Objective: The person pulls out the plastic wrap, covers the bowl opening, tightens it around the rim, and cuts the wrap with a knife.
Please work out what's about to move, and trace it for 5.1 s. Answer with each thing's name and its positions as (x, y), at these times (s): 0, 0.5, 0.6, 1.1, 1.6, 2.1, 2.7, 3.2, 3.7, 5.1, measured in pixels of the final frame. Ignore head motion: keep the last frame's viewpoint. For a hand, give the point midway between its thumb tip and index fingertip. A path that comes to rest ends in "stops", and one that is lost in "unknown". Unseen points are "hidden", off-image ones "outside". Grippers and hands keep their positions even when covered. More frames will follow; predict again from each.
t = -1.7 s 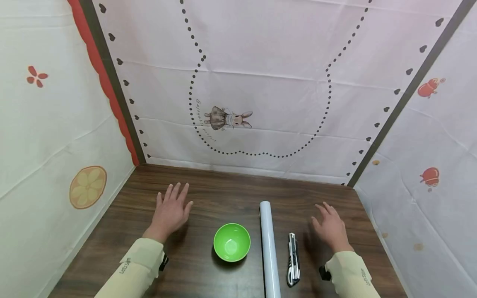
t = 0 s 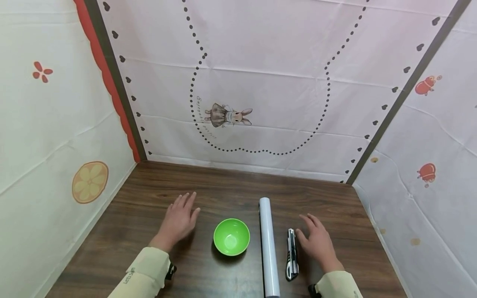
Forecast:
green bowl: (232, 238) (232, 238) (232, 238) (232, 238) (232, 238) (232, 238) (232, 237) (232, 239) (231, 244) (238, 251)
roll of plastic wrap: (268, 246) (268, 246) (268, 246) (268, 246) (268, 246) (268, 246) (268, 245) (267, 244) (263, 238) (244, 217)
left hand: (188, 199) (191, 205) (192, 206) (197, 213) (203, 218) (209, 222) (213, 228) (211, 228) (210, 232) (217, 239)
right hand: (289, 221) (280, 225) (278, 226) (268, 231) (259, 239) (257, 241) (257, 241) (256, 239) (252, 234) (239, 221)

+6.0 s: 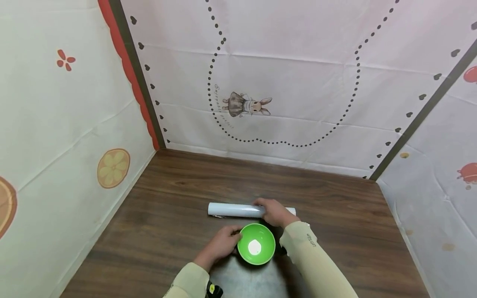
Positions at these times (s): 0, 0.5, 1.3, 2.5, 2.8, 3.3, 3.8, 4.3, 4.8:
left hand: (236, 230) (235, 229) (224, 203) (216, 198) (216, 196) (215, 195) (213, 193) (213, 190) (224, 195)

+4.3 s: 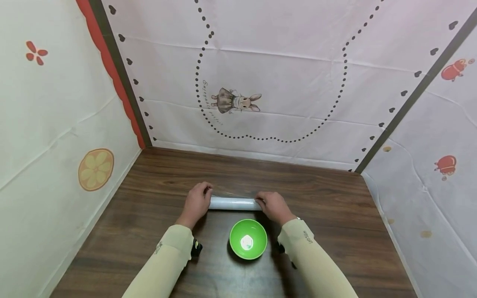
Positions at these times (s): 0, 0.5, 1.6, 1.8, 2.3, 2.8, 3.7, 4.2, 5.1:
left hand: (203, 189) (215, 194) (211, 194) (209, 192) (209, 189) (209, 188) (210, 186) (210, 183) (211, 180)
right hand: (245, 200) (245, 198) (258, 204) (258, 203) (261, 200) (262, 198) (265, 193) (266, 189) (268, 185)

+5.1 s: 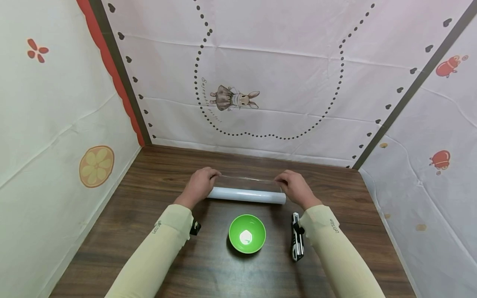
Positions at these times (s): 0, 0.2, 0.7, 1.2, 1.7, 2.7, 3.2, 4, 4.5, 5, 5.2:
left hand: (211, 176) (211, 175) (211, 174) (211, 172) (211, 170) (211, 177) (210, 193) (206, 224) (208, 229) (208, 230) (209, 221)
right hand: (266, 181) (267, 181) (267, 179) (268, 176) (269, 175) (271, 184) (272, 203) (271, 231) (272, 235) (273, 234) (274, 228)

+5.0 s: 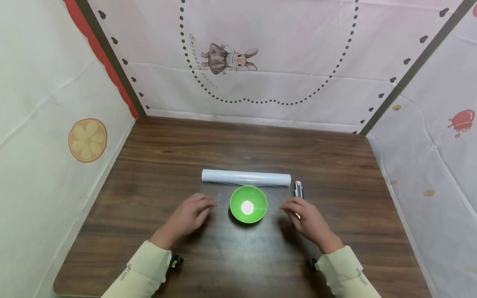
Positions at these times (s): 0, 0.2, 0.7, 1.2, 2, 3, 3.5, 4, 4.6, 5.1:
left hand: (206, 205) (206, 197) (207, 169) (207, 149) (207, 143) (205, 138) (206, 141) (207, 150) (204, 173) (201, 200)
right hand: (273, 208) (273, 202) (275, 175) (275, 156) (278, 147) (279, 143) (280, 148) (284, 155) (285, 180) (281, 206)

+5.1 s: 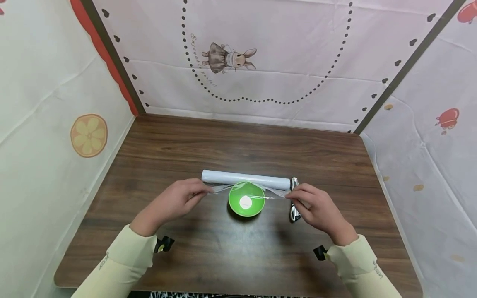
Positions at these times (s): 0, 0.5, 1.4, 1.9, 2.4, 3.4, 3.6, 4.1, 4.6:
left hand: (201, 193) (202, 215) (207, 220) (210, 212) (213, 207) (224, 194) stops
right hand: (279, 199) (274, 218) (267, 223) (263, 215) (258, 210) (256, 195) (255, 195) (252, 197) (247, 197)

